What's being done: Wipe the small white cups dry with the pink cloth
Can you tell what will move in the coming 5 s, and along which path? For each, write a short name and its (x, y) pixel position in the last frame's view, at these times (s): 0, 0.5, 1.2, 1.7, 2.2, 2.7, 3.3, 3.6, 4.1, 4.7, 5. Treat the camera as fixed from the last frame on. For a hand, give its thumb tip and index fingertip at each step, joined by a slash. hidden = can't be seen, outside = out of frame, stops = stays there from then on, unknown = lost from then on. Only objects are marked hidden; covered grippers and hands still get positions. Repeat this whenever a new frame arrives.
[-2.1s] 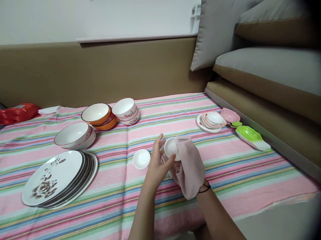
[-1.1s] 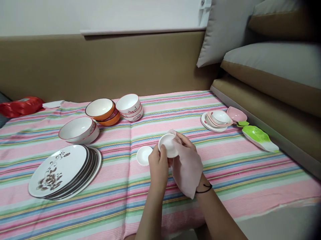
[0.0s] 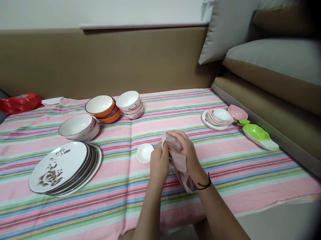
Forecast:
small white cup: (170, 148) (168, 149) (167, 149) (166, 149) (168, 147) (171, 151) (177, 179) (186, 210) (177, 219) (173, 223) (177, 203)
pink cloth: (179, 160) (178, 164) (177, 165) (175, 165) (175, 167) (178, 170) (182, 182) (188, 202) (186, 210) (184, 215) (186, 210)
left hand: (166, 142)/(168, 152) (169, 143)/(170, 152) (167, 142)/(167, 154) (164, 140)/(165, 153) (160, 139)/(165, 152) (163, 142)/(168, 155) (182, 177)/(180, 179) (184, 217)/(181, 212) (184, 224)/(180, 225) (178, 231)/(178, 218) (176, 221)/(174, 229)
right hand: (169, 144)/(166, 133) (168, 144)/(171, 139) (172, 142)/(171, 140) (171, 142)/(169, 144) (170, 144)/(172, 149) (171, 144)/(181, 155) (184, 170)/(185, 177) (194, 206)/(191, 197) (186, 217)/(188, 215) (181, 215)/(186, 221) (186, 207)/(181, 197)

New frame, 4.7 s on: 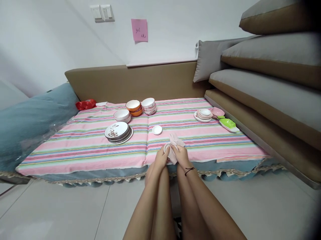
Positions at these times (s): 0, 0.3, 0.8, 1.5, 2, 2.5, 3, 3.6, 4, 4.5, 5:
left hand: (169, 147)/(171, 149) (170, 149)/(169, 154) (166, 149)/(166, 146) (167, 148)/(168, 150) (170, 150)/(169, 147) (169, 150)/(168, 145) (173, 152)/(171, 145) (170, 149)/(172, 147) (176, 155)/(172, 150) (164, 147)/(166, 147) (171, 149)/(172, 148)
right hand: (171, 145)/(175, 153) (174, 144)/(174, 146) (172, 147)/(172, 152) (173, 150)/(174, 153) (177, 147)/(179, 153) (176, 148)/(178, 154) (175, 149)/(177, 153) (175, 148)/(179, 155) (175, 148)/(178, 154) (175, 148)/(175, 146) (175, 148)/(177, 155)

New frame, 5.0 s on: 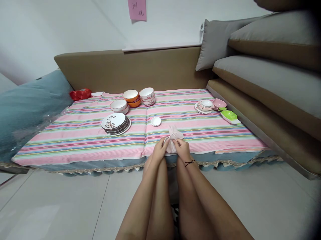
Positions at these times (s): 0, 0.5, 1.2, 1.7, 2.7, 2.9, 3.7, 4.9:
small white cup: (168, 143) (167, 144) (167, 143) (168, 143) (169, 146) (171, 144) (181, 173) (175, 163)
pink cloth: (173, 139) (173, 139) (173, 140) (174, 139) (174, 140) (174, 140) (188, 170) (183, 164)
left hand: (169, 141)/(170, 140) (167, 140)/(170, 142) (168, 141)/(169, 142) (171, 145)/(170, 141) (167, 141)/(170, 145) (170, 142)/(172, 140) (181, 162)/(178, 175) (172, 150)/(166, 159)
right hand: (174, 140)/(175, 146) (172, 141)/(175, 147) (172, 142)/(176, 147) (173, 141)/(178, 147) (173, 142)/(178, 148) (175, 142)/(176, 147) (191, 157)/(187, 168) (178, 155)/(182, 151)

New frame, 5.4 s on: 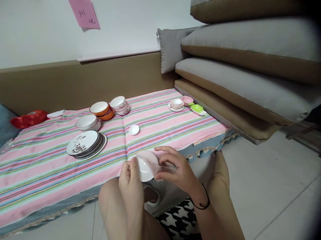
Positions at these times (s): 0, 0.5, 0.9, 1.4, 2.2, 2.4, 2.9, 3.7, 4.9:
small white cup: (145, 167) (150, 168) (154, 172) (153, 173) (154, 174) (158, 179) (158, 175) (149, 171) (157, 168)
pink cloth: (151, 162) (170, 171) (160, 167) (157, 164) (161, 171) (168, 182) (165, 175) (155, 167) (162, 166)
right hand: (154, 178)/(160, 169) (170, 162)/(168, 167) (157, 180)/(156, 184) (158, 177)/(155, 180) (166, 165)/(166, 158) (162, 168)/(167, 173) (165, 164)/(173, 173) (161, 171)/(162, 165) (164, 162)/(167, 166)

